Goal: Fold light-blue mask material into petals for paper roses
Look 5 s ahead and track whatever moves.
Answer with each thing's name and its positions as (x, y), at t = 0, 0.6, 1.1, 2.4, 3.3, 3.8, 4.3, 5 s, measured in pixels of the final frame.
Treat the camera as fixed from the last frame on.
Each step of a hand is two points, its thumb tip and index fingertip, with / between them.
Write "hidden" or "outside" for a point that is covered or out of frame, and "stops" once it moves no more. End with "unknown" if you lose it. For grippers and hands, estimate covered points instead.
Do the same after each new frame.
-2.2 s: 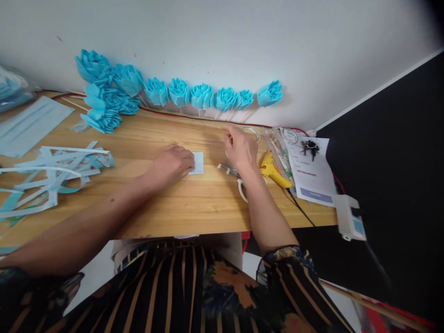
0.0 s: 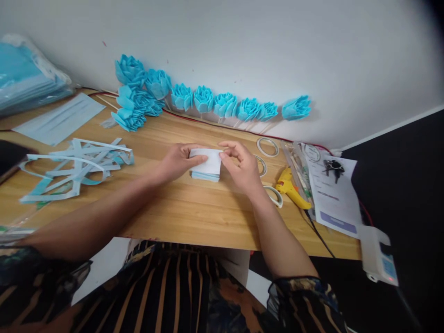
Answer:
light-blue mask fabric piece: (206, 161) (203, 151) (205, 152) (203, 151) (205, 153) stops
left hand: (209, 157)/(211, 152) (206, 152)/(210, 151) (208, 154)/(212, 152) (206, 151)/(208, 150) (211, 159)/(210, 150) (207, 152)/(210, 147) (210, 155)/(210, 143) (206, 159)/(209, 140)
right hand: (222, 154)/(218, 148) (214, 159)/(213, 160) (215, 158)/(215, 161) (212, 161)/(211, 160) (214, 159)/(216, 163) (215, 158)/(215, 160) (215, 158)/(216, 161) (212, 161)/(212, 142)

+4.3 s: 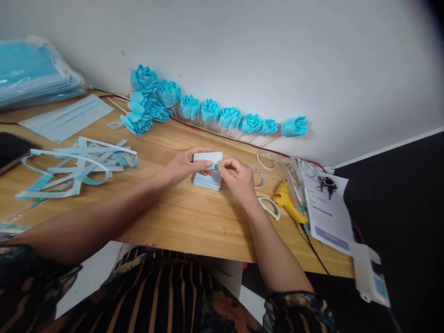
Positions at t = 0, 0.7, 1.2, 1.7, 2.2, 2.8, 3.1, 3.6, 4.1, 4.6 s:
light-blue mask fabric piece: (209, 160) (212, 161) (215, 157) (209, 155) (210, 155) (212, 156) (212, 156) (216, 162) (217, 162) (214, 168)
left hand: (214, 164)/(214, 152) (210, 166)/(213, 149) (213, 161)/(209, 168) (209, 154)/(206, 162) (211, 159)/(204, 170) (213, 163)/(208, 172) (214, 166)/(208, 173) (214, 167)/(208, 171) (215, 165)/(207, 173) (211, 166)/(212, 169)
right hand: (218, 166)/(219, 169) (215, 169)/(216, 151) (215, 170)/(216, 152) (222, 169)/(219, 146) (216, 168)/(213, 168) (217, 166)/(220, 166) (217, 165)/(219, 166) (215, 169)/(214, 163) stops

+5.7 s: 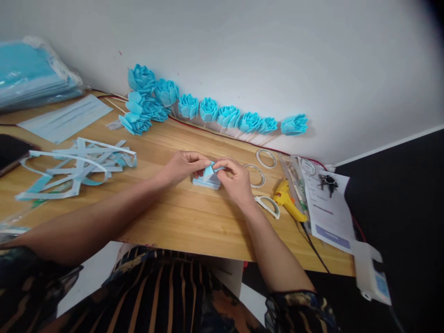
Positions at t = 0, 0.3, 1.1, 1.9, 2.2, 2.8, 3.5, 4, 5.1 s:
light-blue mask fabric piece: (210, 170) (212, 168) (218, 163) (217, 164) (215, 165) (215, 166) (212, 161) (211, 157) (212, 161)
right hand: (220, 171)/(212, 170) (222, 162)/(214, 161) (220, 163)/(220, 170) (217, 164)/(219, 172) (217, 165)/(219, 173) (216, 165)/(218, 173) (228, 160)/(225, 150) (216, 167)/(214, 168) (214, 168)/(216, 153)

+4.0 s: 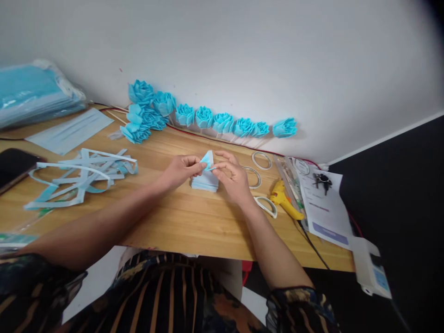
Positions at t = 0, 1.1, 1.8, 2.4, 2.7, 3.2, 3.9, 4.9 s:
light-blue mask fabric piece: (207, 161) (209, 164) (209, 173) stops
left hand: (209, 166)/(200, 173) (210, 170)/(204, 175) (212, 177)/(203, 180) stops
right hand: (213, 170)/(211, 171) (211, 171)/(213, 157) (212, 171)/(211, 169) (216, 170)/(208, 171) (218, 169)/(209, 166) (211, 171)/(211, 172) (216, 170)/(204, 170) (215, 168)/(211, 156)

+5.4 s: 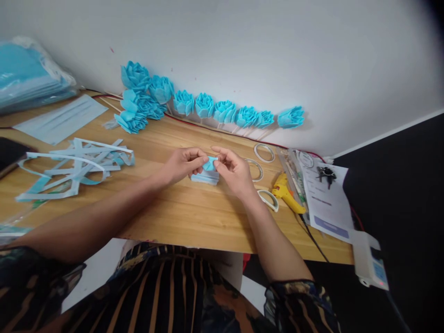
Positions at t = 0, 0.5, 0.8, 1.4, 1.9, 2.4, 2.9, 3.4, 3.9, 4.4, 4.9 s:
light-blue mask fabric piece: (210, 165) (212, 159) (212, 158) (208, 161) (205, 156) (206, 157) (206, 157) (209, 160) stops
right hand: (215, 162)/(211, 149) (218, 158)/(213, 147) (216, 161)/(212, 148) (217, 161)/(212, 148) (259, 153)/(254, 144) (252, 188)/(245, 182) (251, 187)/(247, 187) (233, 163)/(226, 164) (222, 164)/(213, 161) (220, 164)/(210, 162) (217, 165)/(209, 163)

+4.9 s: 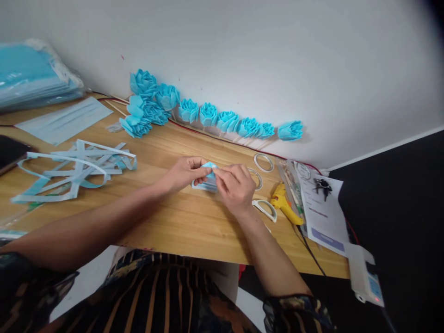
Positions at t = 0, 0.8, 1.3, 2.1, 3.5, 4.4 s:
light-blue mask fabric piece: (209, 169) (211, 171) (209, 160) (212, 164) (211, 170) (209, 170)
right hand: (219, 174)/(211, 171) (224, 170)/(215, 159) (226, 170)/(225, 149) (217, 171)/(214, 172) (215, 172)/(214, 166) (217, 172)/(208, 168)

